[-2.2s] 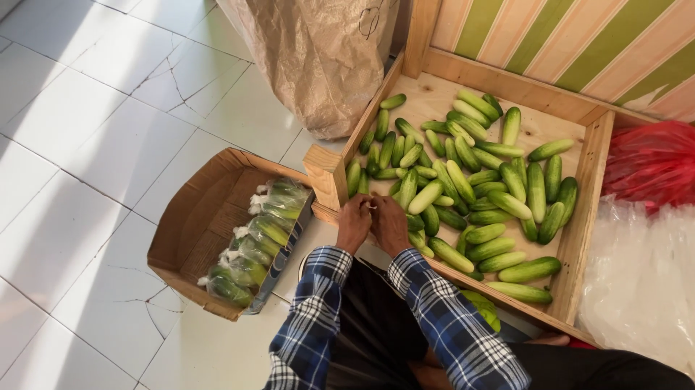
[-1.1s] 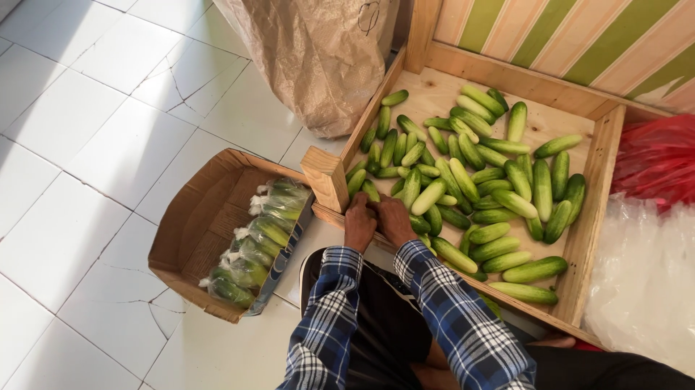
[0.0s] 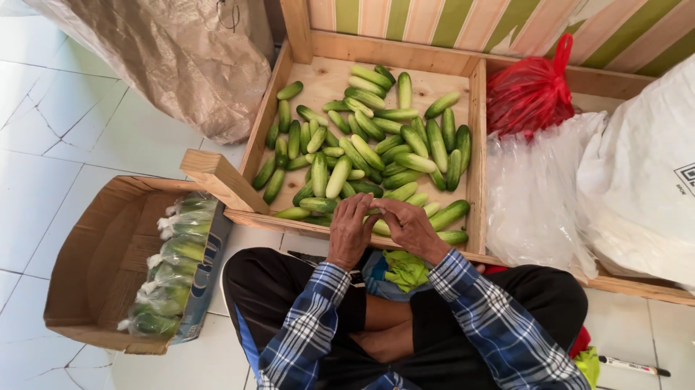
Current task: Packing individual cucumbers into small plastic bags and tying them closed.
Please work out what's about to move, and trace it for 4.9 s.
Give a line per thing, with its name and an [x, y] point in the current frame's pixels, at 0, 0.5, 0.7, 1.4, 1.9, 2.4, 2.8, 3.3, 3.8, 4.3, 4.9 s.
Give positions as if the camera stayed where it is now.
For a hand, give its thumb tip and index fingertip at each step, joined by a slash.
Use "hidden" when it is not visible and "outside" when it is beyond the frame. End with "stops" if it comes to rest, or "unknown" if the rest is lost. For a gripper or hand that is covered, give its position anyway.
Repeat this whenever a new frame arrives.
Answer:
pale green cucumber: [374, 210] [388, 211] [374, 210] [365, 210] [397, 208] [390, 217] [393, 218] [398, 245] [394, 248] [394, 217] [397, 252]
lime green cloth: [406, 269] [406, 269] [404, 273] [391, 258] [404, 235] [393, 249] [389, 258] [418, 215] [409, 222] [394, 250] [410, 223]
left hand: [381, 214]/[372, 195] [394, 214]/[387, 200] [367, 199]/[374, 195] [356, 196]/[364, 187] [387, 206]/[391, 200] [380, 214]/[386, 205] [382, 209]/[390, 200] [392, 220]/[402, 210] [388, 213]/[398, 208] [383, 211]/[390, 210] [391, 213]/[399, 210]
right hand: [378, 206]/[368, 196] [399, 211]/[397, 198] [392, 251]/[396, 251] [404, 265]/[399, 250] [404, 252]/[400, 230] [394, 259]/[392, 244] [391, 266]/[388, 254] [427, 230]/[425, 212] [416, 239]/[415, 221] [399, 261]/[395, 245] [416, 237]/[416, 220]

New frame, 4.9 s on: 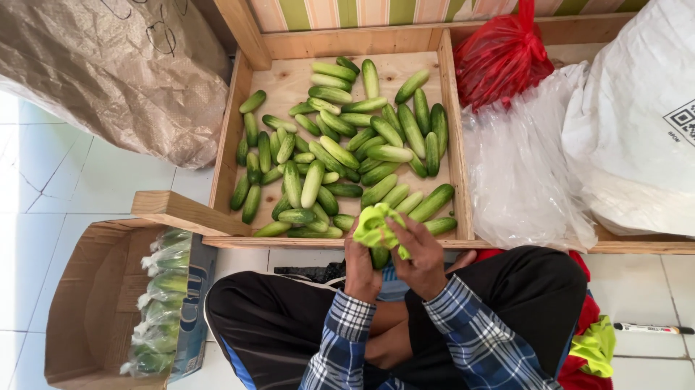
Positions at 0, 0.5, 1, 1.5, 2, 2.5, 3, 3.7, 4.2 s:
pale green cucumber: [379, 253] [382, 246] [377, 216] [370, 215] [393, 236] [382, 222] [375, 218] [447, 210] [458, 215]
lime green cloth: [378, 226] [386, 219] [363, 253] [360, 254] [405, 213] [399, 267] [401, 270] [433, 260] [433, 260]
left hand: [367, 215]/[376, 209] [372, 214]/[379, 204] [353, 218]/[364, 216] [362, 217]/[373, 211] [387, 217]/[395, 217] [374, 206]/[386, 212] [362, 206]/[375, 213] [454, 193]/[450, 202] [461, 200]/[467, 214]
right hand: [391, 237]/[387, 220] [401, 231]/[397, 211] [375, 267]/[369, 248] [373, 264]/[366, 246] [408, 216]/[401, 228] [392, 250]/[401, 264] [403, 280]/[400, 271] [485, 202]/[502, 197] [481, 203]/[498, 203]

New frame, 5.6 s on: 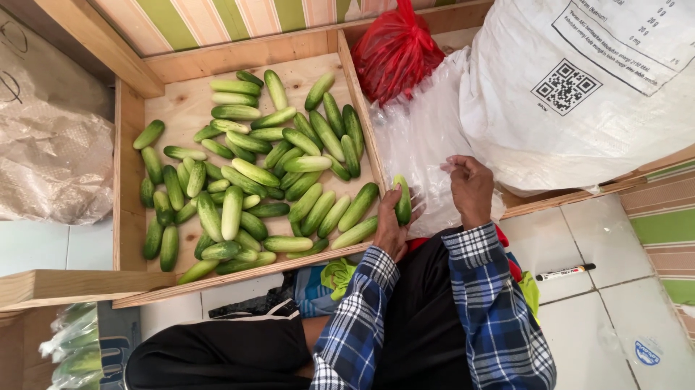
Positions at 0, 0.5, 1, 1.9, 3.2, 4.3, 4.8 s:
pale green cucumber: [402, 199] [401, 193] [415, 187] [318, 190] [371, 168] [355, 185] [366, 185]
small clear plastic bag: [437, 179] [439, 171] [436, 165] [321, 170] [315, 209] [306, 190] [308, 194]
left hand: [400, 184]/[403, 193] [411, 189]/[402, 185] [427, 186]/[411, 179] [316, 179]/[316, 173] [301, 213]/[303, 204] [326, 204]/[325, 203] [319, 215]/[319, 218]
right hand: [456, 169]/[448, 158] [475, 156]/[473, 149] [471, 152]/[467, 144] [384, 176]/[383, 161] [351, 186]/[361, 170] [337, 205]/[345, 192] [345, 207]/[353, 192]

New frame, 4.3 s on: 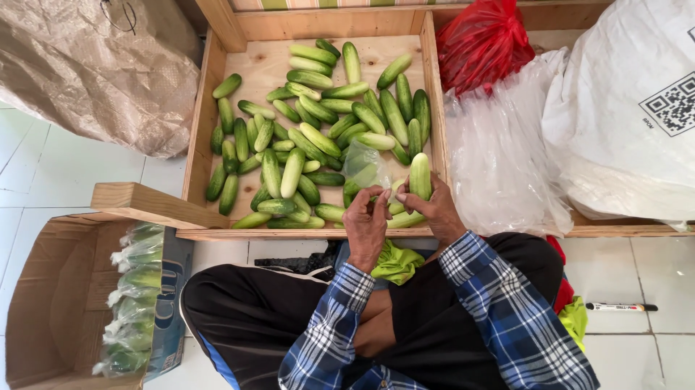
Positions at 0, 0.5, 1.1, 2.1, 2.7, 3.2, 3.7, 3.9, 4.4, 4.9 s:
pale green cucumber: [419, 179] [431, 181] [417, 195] [393, 229] [389, 218] [370, 232] [365, 206] [360, 203] [355, 209] [362, 208]
small clear plastic bag: [369, 173] [371, 178] [368, 200] [363, 204] [322, 217] [373, 218] [365, 200] [366, 194] [359, 199] [361, 198]
left hand: [387, 191]/[386, 191] [379, 201]/[378, 204] [365, 204]/[364, 202] [355, 201]/[362, 195] [377, 199]/[382, 197] [360, 192]/[365, 188] [358, 198]/[347, 173] [354, 184]/[350, 177] [339, 182]/[341, 183] [347, 181]/[343, 176]
right hand: [397, 195]/[407, 184] [405, 199]/[415, 186] [390, 207]/[403, 192] [393, 242]/[403, 221] [384, 230]/[390, 206] [386, 229]/[386, 221] [392, 185]/[384, 180] [399, 178]/[406, 153] [381, 179]/[377, 174] [386, 177]/[383, 173]

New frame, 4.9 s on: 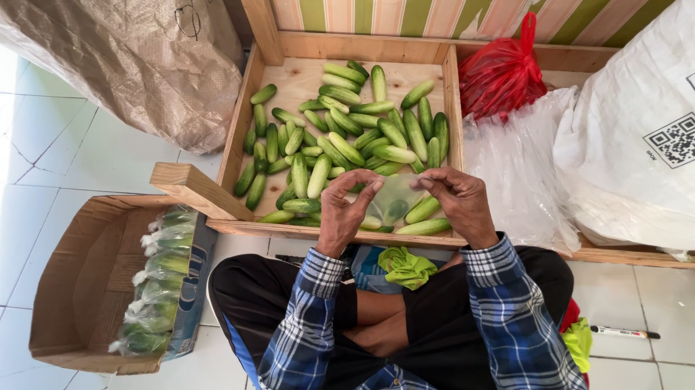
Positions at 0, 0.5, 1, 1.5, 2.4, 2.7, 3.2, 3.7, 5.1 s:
small clear plastic bag: [395, 199] [397, 199] [398, 201] [399, 201] [399, 208] [400, 208] [400, 207] [399, 204] [410, 200]
left hand: [384, 182]/[381, 177] [396, 187]/[391, 183] [394, 188]/[390, 186] [394, 186]/[394, 185] [396, 192]/[396, 189] [401, 190]/[398, 189] [401, 188]/[399, 188] [401, 180]/[399, 183] [417, 193]/[413, 189]
right hand: [419, 182]/[416, 178] [412, 186]/[413, 180] [411, 186]/[411, 182] [409, 187]/[409, 179] [409, 192]/[409, 187] [408, 193]/[409, 187] [408, 192]/[410, 187] [407, 203]/[403, 190] [420, 196]/[426, 183]

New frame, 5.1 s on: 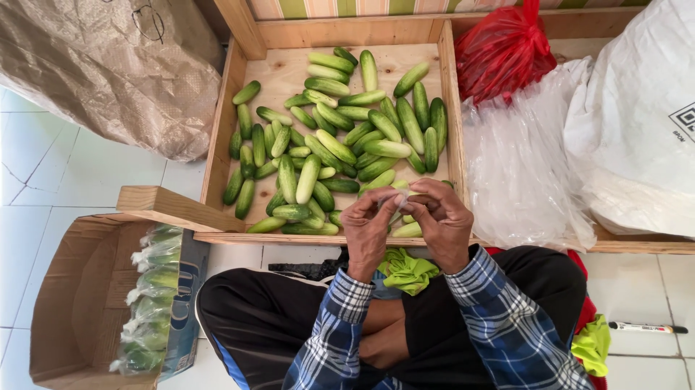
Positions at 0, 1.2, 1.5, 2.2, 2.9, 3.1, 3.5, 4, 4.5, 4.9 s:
pale green cucumber: hidden hidden hidden [402, 227] [398, 226] [408, 246] [403, 258] [403, 261] [394, 226] [387, 200]
small clear plastic bag: [397, 204] [399, 198] [399, 191] [404, 218] [401, 217] [408, 229] [403, 241] [404, 248] [412, 203] [389, 199]
left hand: [404, 195]/[400, 192] [405, 194]/[397, 189] [403, 193]/[399, 183] [408, 198]/[412, 198] [397, 190]/[420, 206] [411, 205]/[422, 219] [400, 192]/[412, 206] [413, 195]/[420, 218] [417, 213]/[422, 209] [403, 198]/[382, 168]
right hand: [408, 199]/[414, 184] [409, 207]/[404, 194] [409, 207]/[404, 189] [413, 201]/[415, 192] [413, 203]/[414, 198] [421, 195]/[423, 191] [422, 192]/[417, 167] [421, 199]/[419, 192] [415, 197]/[419, 193] [408, 190]/[409, 189]

